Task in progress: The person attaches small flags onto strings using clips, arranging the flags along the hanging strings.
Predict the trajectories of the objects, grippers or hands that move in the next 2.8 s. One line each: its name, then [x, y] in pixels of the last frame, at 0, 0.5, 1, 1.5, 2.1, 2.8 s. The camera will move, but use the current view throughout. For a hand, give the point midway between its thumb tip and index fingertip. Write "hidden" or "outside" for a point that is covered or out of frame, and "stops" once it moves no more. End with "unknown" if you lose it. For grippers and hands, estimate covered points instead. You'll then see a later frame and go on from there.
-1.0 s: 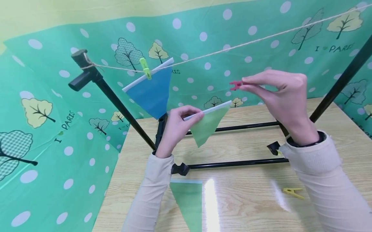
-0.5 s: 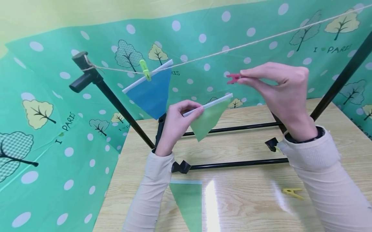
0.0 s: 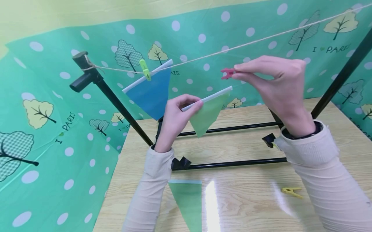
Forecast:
light green triangular flag: [207, 111] [206, 107] [205, 104] [206, 99] [204, 97] [204, 93]
red clothespin: [228, 73] [224, 68] [219, 61] [215, 55] [210, 60] [209, 67]
left hand: [200, 102] [200, 96] [200, 91] [201, 87] [200, 84] [200, 78]
right hand: [236, 69] [230, 64] [224, 56] [221, 49] [212, 54] [211, 62]

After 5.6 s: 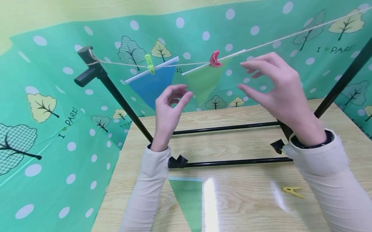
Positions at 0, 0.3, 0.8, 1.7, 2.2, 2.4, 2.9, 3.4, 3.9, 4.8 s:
left hand: [187, 90] [186, 97] [180, 111] [177, 131] [175, 141] [175, 145] [175, 152] [177, 161] [181, 168] [182, 177]
right hand: [241, 76] [246, 86] [257, 100] [267, 117] [268, 130] [269, 134] [274, 141] [279, 151] [284, 161] [287, 178]

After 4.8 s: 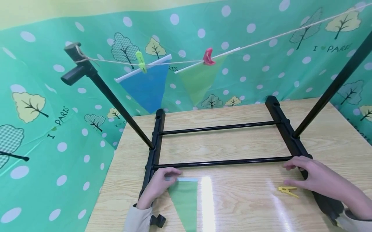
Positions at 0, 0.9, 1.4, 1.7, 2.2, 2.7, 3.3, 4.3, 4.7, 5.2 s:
light green triangular flag: [185, 199] [193, 197] [194, 194] [198, 190] [198, 191] [200, 185] [205, 178] [218, 166] [224, 159] [234, 152]
yellow clothespin: [288, 190] [287, 189] [286, 187] [285, 185] [280, 179] [279, 170] [276, 162] [278, 143] [279, 135] [280, 124]
left hand: [177, 177] [176, 183] [177, 182] [178, 181] [179, 179] [181, 175] [188, 167] [203, 155] [211, 150] [220, 142]
right hand: [282, 178] [285, 191] [285, 192] [283, 189] [279, 183] [276, 172] [277, 164] [278, 146] [281, 139] [283, 126]

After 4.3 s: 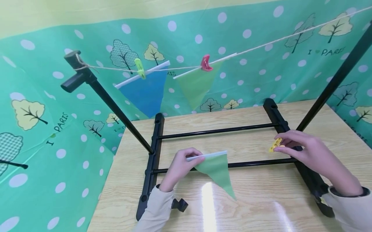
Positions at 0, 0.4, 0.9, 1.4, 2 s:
light green triangular flag: [217, 169] [223, 163] [233, 155] [243, 146] [249, 141]
yellow clothespin: [276, 145] [277, 137] [278, 127] [279, 122] [280, 114]
left hand: [202, 159] [210, 153] [219, 145] [230, 136] [236, 127]
right hand: [276, 148] [280, 141] [280, 128] [283, 123] [286, 113]

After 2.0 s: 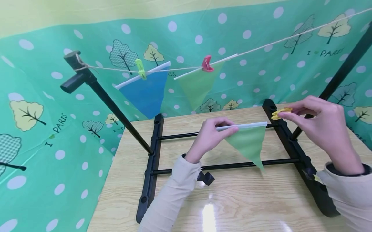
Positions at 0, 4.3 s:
light green triangular flag: [249, 141] [276, 75]
left hand: [237, 128] [261, 63]

